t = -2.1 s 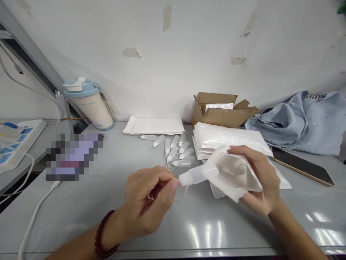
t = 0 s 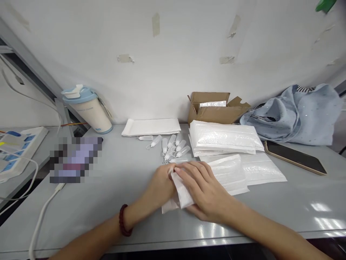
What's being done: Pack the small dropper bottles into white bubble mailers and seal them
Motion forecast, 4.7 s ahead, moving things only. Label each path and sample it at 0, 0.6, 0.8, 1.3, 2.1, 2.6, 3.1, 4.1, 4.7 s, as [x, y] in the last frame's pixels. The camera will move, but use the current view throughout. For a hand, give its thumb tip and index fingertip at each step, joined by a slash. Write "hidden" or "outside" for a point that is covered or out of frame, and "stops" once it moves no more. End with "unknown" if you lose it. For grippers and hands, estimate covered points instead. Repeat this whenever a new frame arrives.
white bubble mailer: [211, 179] [215, 165] [217, 164] [221, 170] [227, 177] [229, 172] [239, 168] [248, 165] [252, 161]
white bubble mailer: [151, 126] [151, 126] [151, 126] [151, 126] [151, 126] [151, 126] [151, 126] [151, 115] [244, 155]
left hand: [185, 175]/[185, 178] [170, 151]/[177, 158] [174, 163]/[183, 162] [178, 172]/[187, 172] [189, 173]/[187, 181] [190, 166]/[195, 171] [181, 161]/[184, 160] [136, 139]/[142, 124] [188, 199]/[210, 187]
right hand: [187, 196]/[174, 172] [198, 173]/[181, 159] [200, 171]/[184, 160] [199, 174]/[187, 169] [198, 168]/[199, 162] [202, 192]/[189, 163] [234, 166]/[208, 155] [198, 177]/[208, 176] [212, 173]/[197, 169]

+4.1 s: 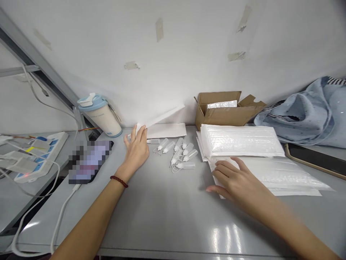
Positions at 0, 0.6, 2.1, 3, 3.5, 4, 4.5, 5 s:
white bubble mailer: [265, 173] [271, 169] stops
white bubble mailer: [158, 119] [259, 164] [229, 188] [238, 187] [237, 185] [238, 194] [236, 189] [239, 188]
small dropper bottle: [176, 157] [176, 157] [176, 157] [172, 156] [173, 154] [193, 184] hidden hidden
small dropper bottle: [186, 165] [186, 165] [186, 165] [186, 165] [186, 165] [186, 165] [169, 170] [155, 174]
left hand: [143, 143]/[148, 128] [195, 210]/[219, 200] [191, 194]/[193, 190] [167, 160]/[164, 165] [166, 160]/[163, 162] [190, 184]/[192, 189] [176, 168]/[179, 172] [153, 174]/[155, 175]
right hand: [206, 185]/[217, 184] [221, 182]/[204, 178] [204, 196]/[194, 169] [218, 190]/[203, 163] [217, 188]/[203, 160] [211, 195]/[193, 169] [213, 192]/[197, 165] [215, 188]/[201, 160]

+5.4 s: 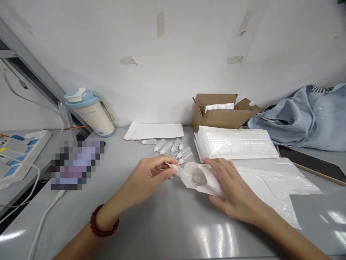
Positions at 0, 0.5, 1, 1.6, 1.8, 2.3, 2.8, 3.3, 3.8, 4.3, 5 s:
white bubble mailer: [238, 189] [239, 190] [238, 191] [238, 192] [241, 192] [243, 189] [242, 188] [241, 194] [244, 197] [231, 200] [235, 192]
small dropper bottle: [180, 171] [193, 179] hidden hidden hidden hidden hidden hidden hidden hidden hidden
small dropper bottle: [186, 157] [186, 157] [186, 157] [186, 157] [186, 157] [172, 167] [182, 161] [195, 179] [195, 183] hidden hidden
left hand: [176, 167]/[179, 165] [185, 178]/[186, 177] [191, 189]/[199, 192] [181, 177]/[189, 177] [170, 164]/[178, 164] [176, 166]/[178, 166] [172, 159]/[167, 162] [186, 179]/[187, 186] [188, 179]/[187, 186] [192, 209]/[188, 224] [196, 186]/[194, 193]
right hand: [214, 190]/[201, 162] [213, 191]/[201, 163] [210, 196]/[196, 170] [210, 194]/[196, 169] [211, 189]/[201, 164] [211, 186]/[204, 159] [209, 186]/[202, 160] [203, 189]/[201, 162] [213, 171]/[213, 179] [205, 181]/[205, 191] [213, 167]/[209, 170]

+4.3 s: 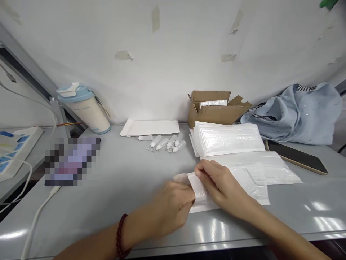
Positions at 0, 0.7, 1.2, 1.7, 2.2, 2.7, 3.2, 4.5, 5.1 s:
white bubble mailer: [223, 188] [227, 182] [217, 176] [231, 169] [238, 169] [242, 159] [256, 164] [255, 157] [251, 159]
left hand: [187, 199]/[183, 212] [191, 178]/[190, 184] [179, 160]/[177, 173] [177, 166]/[179, 182] [193, 184]/[203, 164] [200, 174]/[203, 180] [224, 171]/[217, 174] [172, 139]/[172, 140] [174, 139]/[167, 128]
right hand: [200, 171]/[200, 181] [207, 159]/[203, 162] [193, 181]/[186, 165] [206, 175]/[189, 165] [213, 183]/[199, 180] [222, 189]/[208, 190] [231, 164]/[229, 174] [213, 164]/[208, 164] [209, 166]/[205, 166]

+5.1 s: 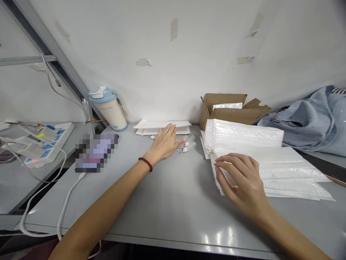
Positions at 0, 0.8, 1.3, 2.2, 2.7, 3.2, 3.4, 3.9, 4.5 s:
white bubble mailer: [162, 126] [195, 145] [203, 144] [182, 171] [188, 191] [201, 192] [204, 191] [202, 188] [202, 191]
small dropper bottle: [168, 140] [168, 140] [168, 140] [168, 140] [168, 140] [168, 140] [168, 140] [167, 140] [163, 134]
left hand: [185, 140]/[178, 129] [211, 191]/[218, 177] [156, 132]/[152, 129] [154, 154]/[156, 151] [167, 165]/[167, 166] [176, 174]/[174, 175] [175, 172]/[176, 172] [167, 147]/[166, 152] [155, 134]/[156, 139]
right hand: [220, 169]/[216, 169] [237, 164]/[226, 154] [244, 161]/[230, 153] [212, 221]/[205, 184] [176, 200]/[184, 160] [186, 191]/[182, 164] [190, 191]/[183, 167] [190, 188]/[184, 168] [189, 186]/[184, 169]

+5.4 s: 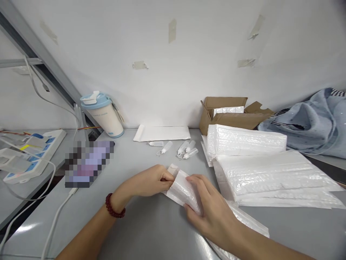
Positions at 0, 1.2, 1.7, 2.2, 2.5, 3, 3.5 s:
small dropper bottle: [156, 144] [156, 144] [156, 144] [156, 144] [158, 150] [171, 172] hidden
left hand: [177, 184]/[161, 188] [171, 185]/[165, 191] [165, 191]/[161, 196] [154, 151]/[155, 145] [156, 151]/[160, 147] [170, 175]/[175, 173] [174, 172]/[175, 168]
right hand: [192, 203]/[186, 181] [190, 201]/[185, 179] [189, 201]/[184, 178] [192, 190]/[192, 169] [191, 191]/[192, 170] [189, 198]/[186, 174] [189, 196]/[187, 173]

